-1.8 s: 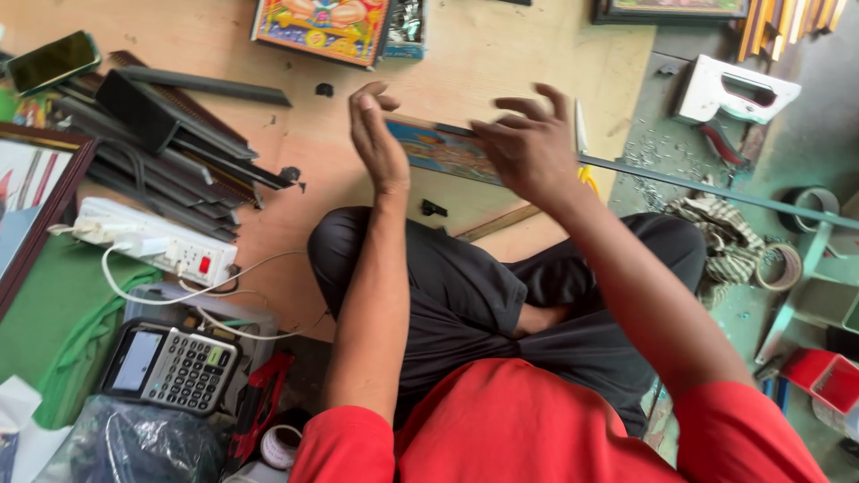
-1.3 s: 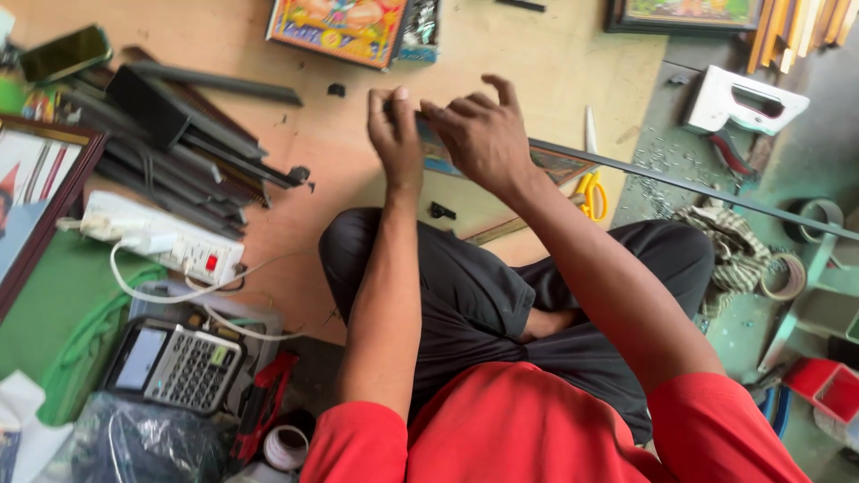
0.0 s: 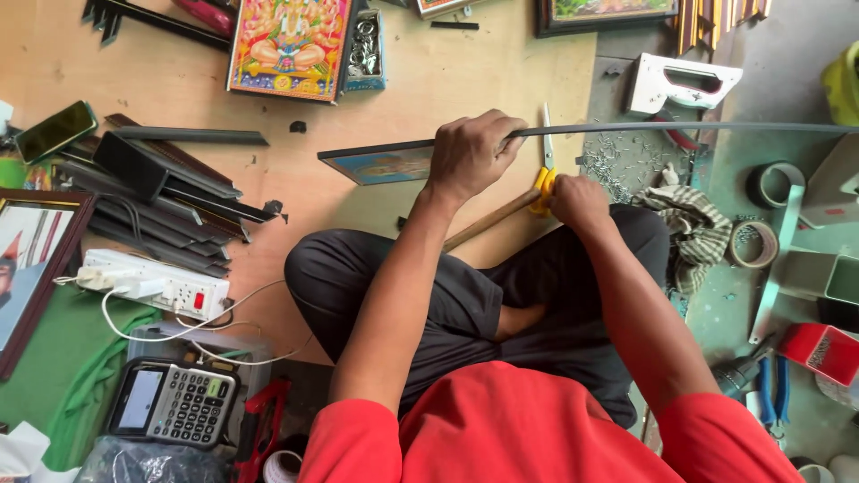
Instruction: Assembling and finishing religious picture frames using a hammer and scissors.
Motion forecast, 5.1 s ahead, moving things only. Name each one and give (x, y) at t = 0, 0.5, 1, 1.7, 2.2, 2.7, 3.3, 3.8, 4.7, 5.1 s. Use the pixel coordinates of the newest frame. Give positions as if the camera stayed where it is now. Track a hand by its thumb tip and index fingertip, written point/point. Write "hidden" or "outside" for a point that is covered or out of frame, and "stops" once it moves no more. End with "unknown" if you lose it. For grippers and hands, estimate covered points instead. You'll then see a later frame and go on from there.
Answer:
blue Hanuman picture board: (403, 162) (404, 162) (400, 163) (396, 168) (392, 166) (395, 168) (419, 167) (422, 167) (415, 172) (411, 172)
long black edging strip: (604, 127) (595, 122) (596, 117) (604, 109) (661, 135) (725, 164) stops
yellow-handled scissors: (546, 172) (545, 173) (545, 166) (527, 201) (567, 161) (514, 185) stops
left hand: (519, 139)/(520, 129) (521, 132)/(515, 129) (518, 130)/(512, 129) (511, 121)/(508, 122) (498, 121)/(508, 111) (488, 131)/(500, 94) (407, 154)/(401, 146) (404, 153)/(398, 149) (411, 156)/(403, 152) (415, 156)/(408, 153)
right hand: (549, 203)/(560, 192) (552, 196)/(558, 191) (538, 196)/(554, 187) (524, 235)/(519, 213) (553, 193)/(557, 176) (508, 137)/(506, 127) (593, 178)/(612, 177) (600, 166)/(604, 163) (420, 147)/(422, 145) (419, 155)/(418, 150)

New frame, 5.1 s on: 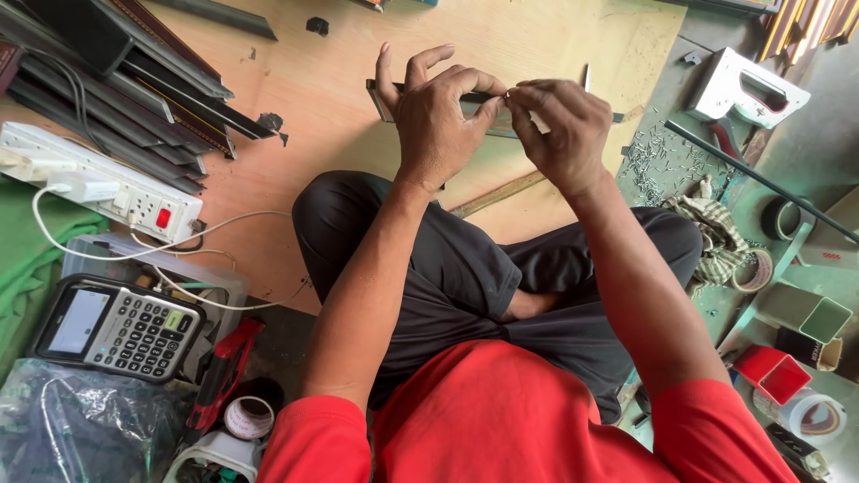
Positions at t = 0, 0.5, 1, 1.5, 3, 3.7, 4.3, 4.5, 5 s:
blue Hanuman picture board: (497, 115) (500, 119) (513, 121) (509, 119) (461, 105) (534, 120) (510, 116) (483, 117) (505, 118)
long black edging strip: (765, 181) (765, 181) (765, 181) (765, 181) (765, 181) (824, 153) (756, 146) (692, 127) (707, 122)
wooden-handled hammer: (499, 193) (499, 193) (508, 203) (589, 131) (542, 207) stops
left hand: (507, 98)/(502, 91) (509, 103)/(503, 99) (513, 105)/(504, 101) (512, 100)/(502, 99) (560, 115)/(552, 90) (456, 59)/(457, 60) (438, 59)/(465, 40) (440, 75)/(458, 27) (440, 49)/(464, 44)
right hand: (510, 98)/(514, 91) (531, 134)/(516, 114) (536, 213)/(525, 193) (624, 184)/(634, 139) (597, 204)/(608, 167) (692, 113)/(693, 85) (550, 107)/(550, 85) (461, 81)/(457, 58) (518, 83)/(511, 71)

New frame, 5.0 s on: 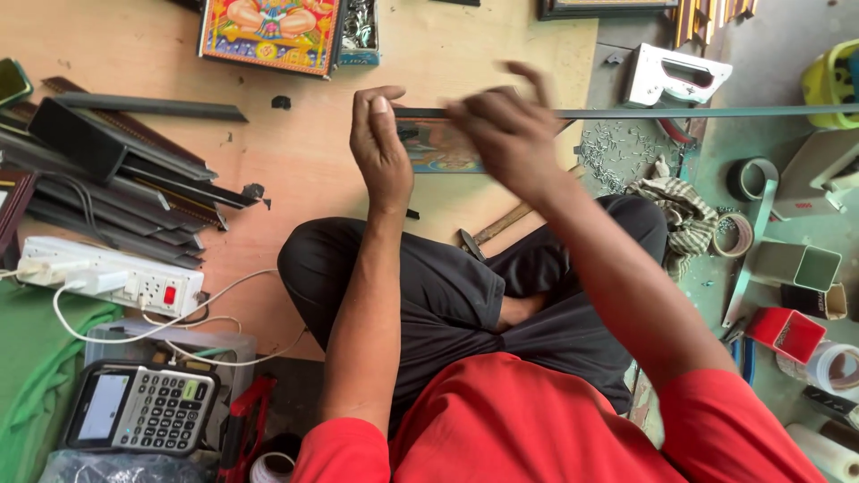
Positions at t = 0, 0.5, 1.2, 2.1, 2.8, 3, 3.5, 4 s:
blue Hanuman picture board: (450, 146) (505, 141) (450, 133) (450, 135) (451, 135) (453, 136) stops
long black edging strip: (631, 114) (727, 110) (689, 106) (692, 105) (681, 93) (682, 89) (766, 93) (766, 93)
yellow-handled scissors: (550, 161) (550, 161) (550, 161) (552, 176) (568, 155) (600, 210) (587, 164) (536, 179)
left hand: (378, 100)/(400, 92) (492, 83)/(533, 44) (585, 113)/(586, 104) (580, 108)/(576, 101) (588, 89)/(584, 89) (589, 87)/(583, 88) (588, 94)/(583, 92) (541, 82)/(589, 30)
right hand: (453, 115)/(444, 106) (564, 116)/(551, 100) (527, 212)/(526, 210) (551, 194)/(563, 172) (567, 164)/(553, 167) (591, 245)/(575, 230) (585, 217)/(587, 194) (590, 143)/(599, 125)

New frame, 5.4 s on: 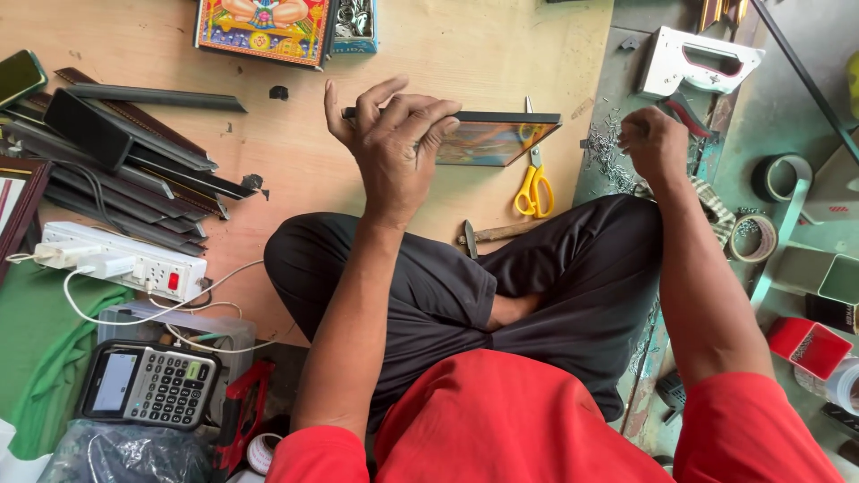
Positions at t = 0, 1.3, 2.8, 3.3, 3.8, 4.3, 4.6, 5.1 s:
wooden-handled hammer: (503, 232) (503, 232) (496, 228) (578, 250) (566, 211) (563, 145) (551, 140) (544, 134)
left hand: (462, 121)/(458, 107) (465, 124)/(459, 109) (475, 127)/(467, 128) (475, 128)/(468, 126) (473, 126)/(467, 124) (474, 127)/(466, 127) (473, 130)/(465, 126) (460, 129)/(456, 116)
right hand: (626, 124)/(625, 123) (476, 107)/(480, 102) (503, 231)/(497, 209) (537, 273)/(557, 269) (573, 251)/(572, 218) (572, 201)/(589, 167) (588, 175)/(584, 133) (590, 173)/(576, 131)

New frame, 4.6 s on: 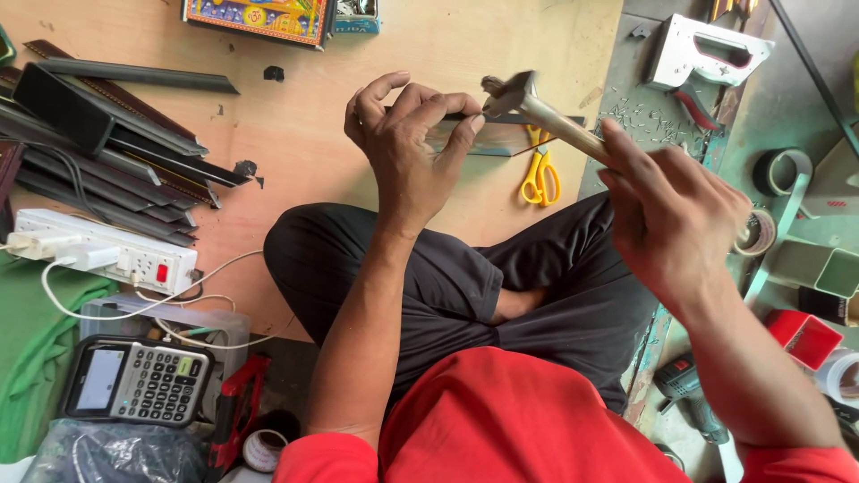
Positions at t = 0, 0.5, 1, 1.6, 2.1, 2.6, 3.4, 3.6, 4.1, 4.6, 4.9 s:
blue Hanuman picture board: (486, 137) (485, 132) (474, 132) outside outside stops
blue Hanuman picture board: hidden hidden hidden outside outside outside outside (505, 59) (489, 104) (458, 108) (447, 107)
long black edging strip: (817, 81) (817, 81) (817, 81) (817, 81) (817, 81) (817, 81) outside outside outside (729, 144) (769, 97)
wooden-handled hammer: (570, 131) (558, 124) (539, 126) (514, 188) (502, 179) stops
left hand: (484, 118)/(476, 114) (470, 117)/(467, 102) (458, 109)/(464, 101) outside (273, 45)/(242, 66) outside outside (349, 49)/(356, 56) (351, 66)/(362, 81) (325, 80)/(343, 88) (321, 81)/(339, 90)
right hand: (606, 170)/(607, 125) (604, 167)/(593, 122) (594, 167)/(579, 127) (513, 199)/(514, 179) outside outside outside (752, 2)/outside (597, 109)/(596, 49) (529, 131)/(524, 110) (565, 76)/(552, 59)

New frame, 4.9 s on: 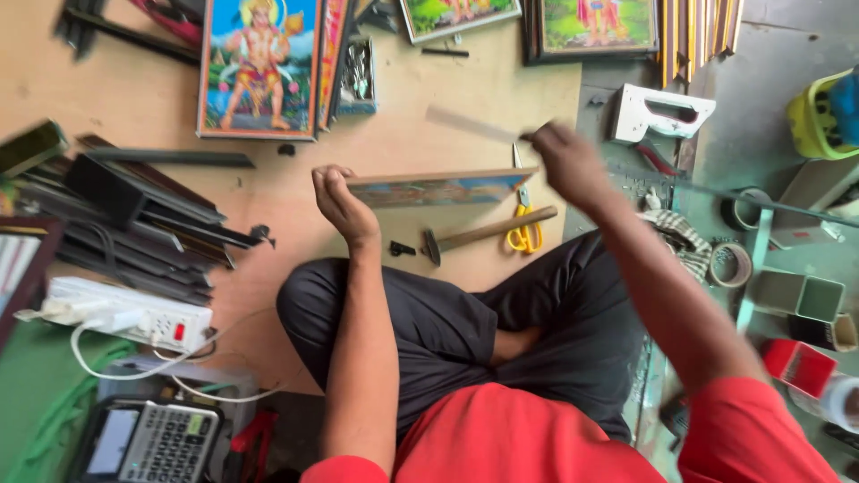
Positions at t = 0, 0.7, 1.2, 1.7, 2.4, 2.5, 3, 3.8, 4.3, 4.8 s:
blue Hanuman picture board: (436, 188) (430, 198) (420, 201) (404, 204) (444, 203) (470, 194) (455, 192) (469, 193) (465, 199) (457, 207)
long black edging strip: (651, 178) (694, 170) (551, 178) (512, 177) (568, 173) (617, 164) (654, 157) (632, 148) (617, 154) (605, 148)
yellow-handled scissors: (522, 212) (522, 212) (522, 212) (522, 212) (522, 212) (522, 212) (522, 212) (533, 209) (562, 204) (545, 225)
left hand: (330, 173)/(345, 178) (326, 177)/(343, 183) (357, 167)/(345, 156) (360, 161)/(352, 156) (375, 161)/(354, 155) (406, 149)/(385, 125) (549, 175)/(553, 160) (535, 166)/(544, 155) (537, 170)/(538, 162) (537, 156)/(534, 159)
right hand: (537, 150)/(524, 138) (628, 174)/(623, 166) (468, 174)/(458, 164) (438, 173)/(433, 163) (525, 168)/(517, 163) (526, 167)/(518, 158) (523, 233)/(509, 209) (533, 243)/(552, 237) (565, 210)/(554, 207) (540, 264)/(531, 241)

